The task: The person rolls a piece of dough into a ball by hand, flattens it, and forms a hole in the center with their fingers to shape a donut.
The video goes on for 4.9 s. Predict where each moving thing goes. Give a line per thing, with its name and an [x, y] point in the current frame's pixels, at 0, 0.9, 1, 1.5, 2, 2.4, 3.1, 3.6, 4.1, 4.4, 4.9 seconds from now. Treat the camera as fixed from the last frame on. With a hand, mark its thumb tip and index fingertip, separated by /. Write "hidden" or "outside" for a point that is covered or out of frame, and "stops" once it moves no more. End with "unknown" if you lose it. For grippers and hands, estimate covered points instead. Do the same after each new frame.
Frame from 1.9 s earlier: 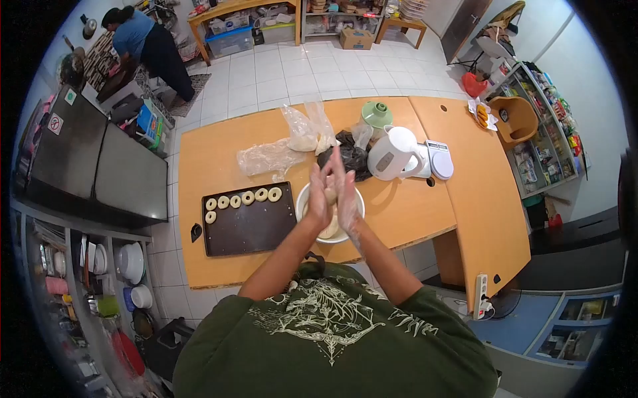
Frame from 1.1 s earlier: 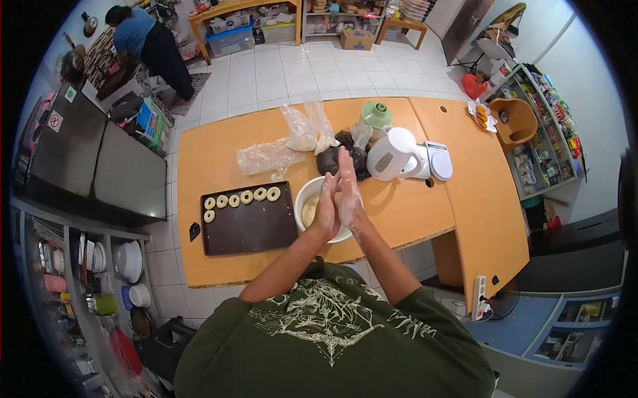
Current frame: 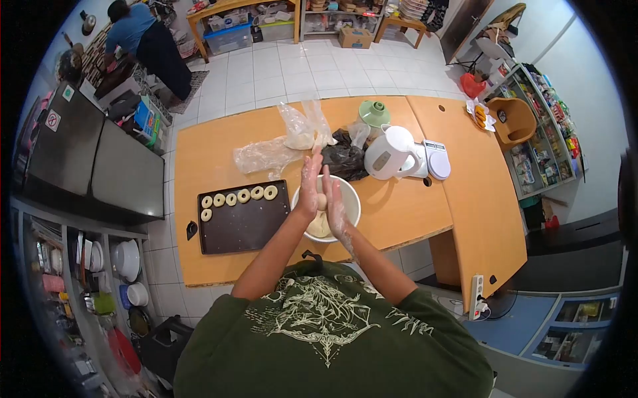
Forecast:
small dough ball: [321, 201] [328, 202] [327, 202] [325, 200] [322, 197] [320, 196] [334, 200] [333, 203] [331, 205] [330, 207] [325, 205]
left hand: [303, 159]/[318, 150] [313, 168]/[327, 159] [329, 180]/[342, 168] [334, 187]/[344, 177] [334, 189]/[345, 180] [297, 162]/[336, 160] [315, 175]/[337, 167] [313, 176]/[342, 164] [303, 169]/[346, 162] [312, 172]/[348, 173] [314, 179]/[355, 175]
right hand: [337, 178]/[326, 166] [345, 177]/[330, 170] [353, 169]/[338, 164] [351, 168]/[344, 162] [346, 170]/[343, 151] [347, 179]/[325, 150] [342, 168]/[348, 148] [312, 182]/[325, 149] [307, 187]/[318, 156] [321, 175]/[332, 144] [315, 179]/[329, 160]

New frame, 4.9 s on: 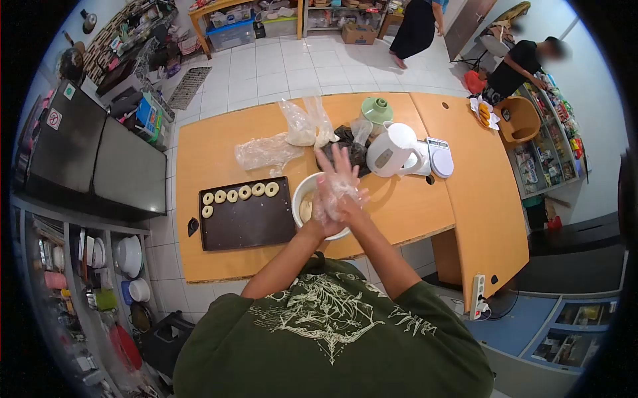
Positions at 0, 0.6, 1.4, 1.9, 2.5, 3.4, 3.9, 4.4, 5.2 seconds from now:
left hand: [316, 177]/[357, 173] [303, 166]/[342, 164] [297, 163]/[339, 163] [298, 168]/[338, 167] [308, 175]/[343, 170] [307, 179]/[349, 170] [321, 172]/[350, 169] [310, 173]/[339, 165] [316, 176]/[348, 171]
right hand: [317, 177]/[331, 158] [313, 191]/[311, 161] [308, 201]/[315, 171] [314, 191]/[322, 162] [311, 187]/[317, 158] [301, 184]/[318, 154] [320, 180]/[327, 156] unknown

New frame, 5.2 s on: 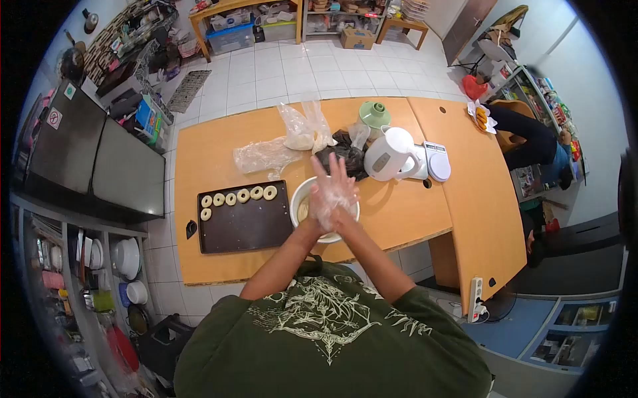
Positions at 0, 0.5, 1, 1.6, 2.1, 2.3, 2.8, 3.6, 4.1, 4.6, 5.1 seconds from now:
left hand: [314, 179]/[346, 175] [303, 172]/[342, 168] [307, 169]/[348, 170] [320, 178]/[349, 174] [303, 184]/[350, 177] [303, 179]/[341, 176] [310, 180]/[352, 178] [303, 177]/[339, 166] [319, 172]/[340, 167] [312, 174]/[328, 157] [299, 162]/[331, 159]

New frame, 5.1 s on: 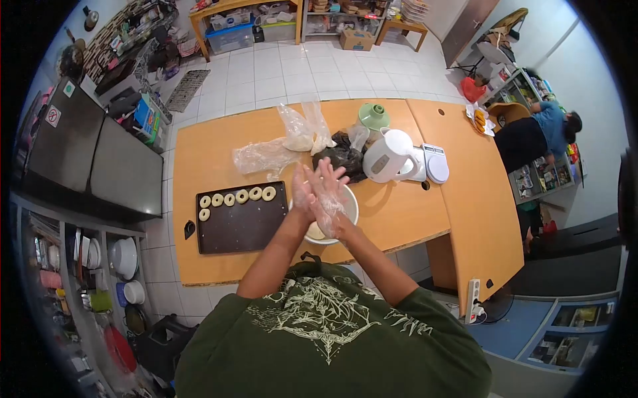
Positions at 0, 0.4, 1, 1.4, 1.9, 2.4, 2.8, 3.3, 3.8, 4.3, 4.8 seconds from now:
left hand: [299, 164]/[331, 161] [303, 164]/[341, 161] [322, 173]/[338, 167] [308, 172]/[332, 167] [340, 200]/[345, 174] [337, 191]/[339, 173] [349, 199]/[346, 174] [339, 193]/[339, 173] [338, 197]/[336, 177] [342, 195]/[336, 175] [352, 200]/[349, 175]
right hand: [312, 191]/[316, 163] [324, 176]/[323, 148] [326, 185]/[334, 163] [323, 184]/[335, 166] [351, 164]/[337, 166] [353, 166]/[335, 168] [360, 164]/[336, 170] [351, 173]/[320, 177] [344, 183]/[313, 191] [341, 193]/[322, 184] [355, 188]/[342, 174]

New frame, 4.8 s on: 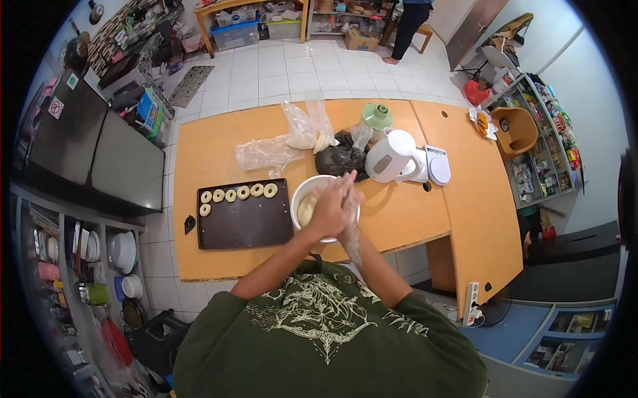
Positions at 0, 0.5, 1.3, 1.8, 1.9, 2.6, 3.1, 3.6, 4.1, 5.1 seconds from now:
left hand: [355, 198]/[352, 173] [308, 174]/[346, 178] [284, 172]/[333, 173] [290, 170]/[345, 174] [303, 179]/[356, 187] [303, 175]/[321, 136] [331, 207]/[344, 158] [341, 210]/[349, 168] [314, 175]/[337, 166] [297, 171]/[347, 170]
right hand: [358, 187]/[344, 172] [321, 193]/[329, 167] [305, 222]/[308, 191] [316, 213]/[325, 176] [311, 210]/[321, 174] [346, 187]/[335, 163] [358, 172]/[343, 150] [369, 164]/[349, 146] [349, 188]/[340, 164] [294, 216]/[311, 183]

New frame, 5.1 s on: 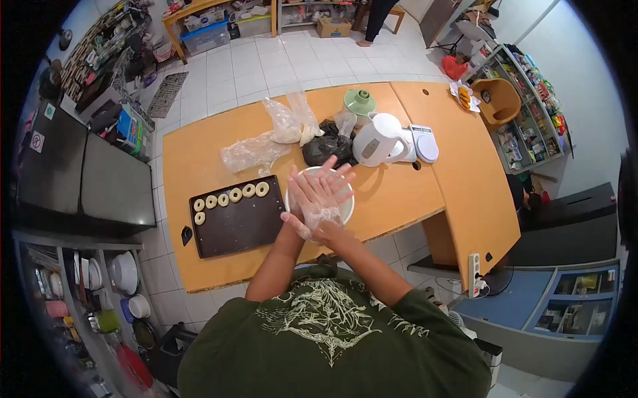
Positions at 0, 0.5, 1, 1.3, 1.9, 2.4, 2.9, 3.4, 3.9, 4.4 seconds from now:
left hand: [289, 167]/[338, 160] [289, 160]/[330, 155] [306, 169]/[343, 167] [298, 183]/[315, 166] [325, 181]/[343, 173] [319, 173]/[350, 163] [307, 169]/[349, 158] [311, 174]/[341, 172] [314, 166]/[349, 162] [323, 174]/[353, 162]
right hand: [291, 212]/[304, 177] [296, 209]/[306, 173] [325, 189]/[334, 155] [317, 206]/[314, 173] [323, 186]/[329, 157] [318, 201]/[315, 174] [323, 210]/[317, 182] [332, 190]/[333, 169] [344, 163]/[349, 140] [321, 180]/[328, 150]

